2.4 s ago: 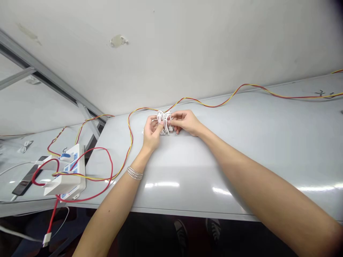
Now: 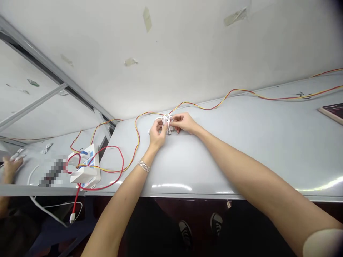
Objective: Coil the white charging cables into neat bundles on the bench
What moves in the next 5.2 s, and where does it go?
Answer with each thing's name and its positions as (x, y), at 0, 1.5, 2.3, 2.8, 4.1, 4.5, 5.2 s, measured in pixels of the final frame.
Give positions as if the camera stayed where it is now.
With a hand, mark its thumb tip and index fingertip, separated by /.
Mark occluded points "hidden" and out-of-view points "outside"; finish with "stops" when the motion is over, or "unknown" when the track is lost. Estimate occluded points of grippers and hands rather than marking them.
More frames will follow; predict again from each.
left hand: (167, 123)/(166, 121) (167, 123)/(164, 123) (168, 123)/(165, 124) (173, 127)/(165, 120) (170, 124)/(167, 131) (170, 126)/(170, 127) (169, 125)/(168, 125)

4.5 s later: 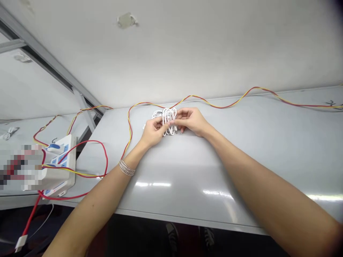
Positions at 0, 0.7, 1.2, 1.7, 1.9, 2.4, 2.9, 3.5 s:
right hand: (168, 125)/(173, 119) (168, 123)/(172, 119) (168, 121)/(171, 117) (169, 121)/(169, 117) (169, 121)/(169, 117) (168, 121)/(173, 119) (168, 122)/(174, 123) (168, 113)/(175, 118)

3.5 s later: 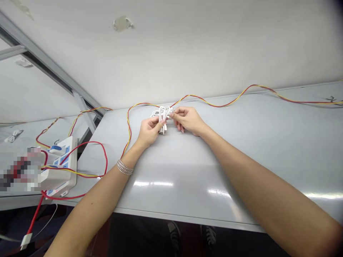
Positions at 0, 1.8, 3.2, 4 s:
white charging cable bundle: (165, 119) (168, 117) (170, 121) (169, 127)
left hand: (169, 120)/(168, 123) (170, 122)/(169, 123) (169, 120)/(166, 126) (172, 127)/(170, 126)
right hand: (165, 113)/(173, 118) (169, 124)/(170, 115) stops

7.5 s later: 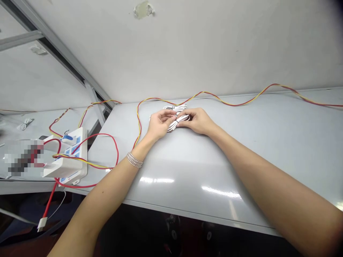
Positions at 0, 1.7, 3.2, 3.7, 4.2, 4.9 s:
white charging cable bundle: (177, 121) (178, 117) (180, 118) (178, 114) (177, 116) (184, 110)
left hand: (180, 117)/(176, 113) (179, 117)/(172, 112) (178, 115)/(173, 113) (178, 112)/(171, 111) (176, 113)/(169, 111) (160, 122)/(160, 113)

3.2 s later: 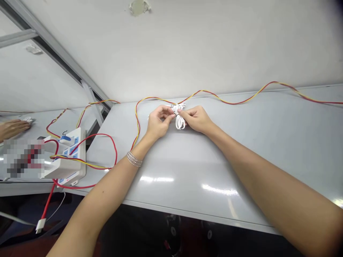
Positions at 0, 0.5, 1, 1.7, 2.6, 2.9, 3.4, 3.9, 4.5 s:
white charging cable bundle: (178, 117) (176, 114) (176, 116) (182, 110) (183, 109) (183, 112) (187, 111) (196, 109) (196, 109)
white charging cable bundle: hidden hidden hidden (161, 113) (162, 114) (162, 115) (158, 114) (166, 117) (167, 119)
left hand: (177, 115)/(172, 113) (177, 112)/(169, 111) (175, 113)/(168, 111) (159, 122)/(159, 113) (160, 122)/(161, 114) (159, 121)/(161, 116) (159, 113)/(158, 111) (167, 116)/(166, 111) (170, 117)/(169, 113)
right hand: (177, 109)/(188, 123) (179, 114)/(174, 99) (180, 114)/(172, 110) (187, 112)/(182, 107) (187, 113)/(185, 108) (188, 113)/(185, 108) (188, 111)/(184, 108) (170, 122)/(169, 118) (172, 123)/(172, 123)

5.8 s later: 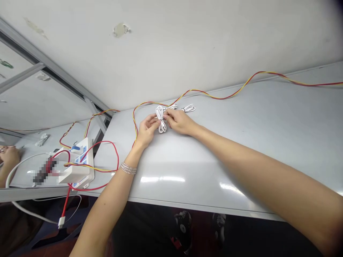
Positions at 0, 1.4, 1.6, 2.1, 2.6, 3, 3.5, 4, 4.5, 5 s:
white charging cable bundle: (161, 120) (160, 120) (161, 120) (160, 120) (159, 120) (159, 120) (159, 122) (158, 121) (158, 122) (153, 120)
left hand: (162, 121)/(160, 115) (164, 121)/(154, 111) (165, 122)/(159, 112) (163, 122)/(159, 114) (163, 121)/(156, 114) (162, 120)/(153, 114) (163, 122)/(160, 115) (163, 122)/(160, 112) (162, 122)/(158, 114) (154, 118)/(157, 113)

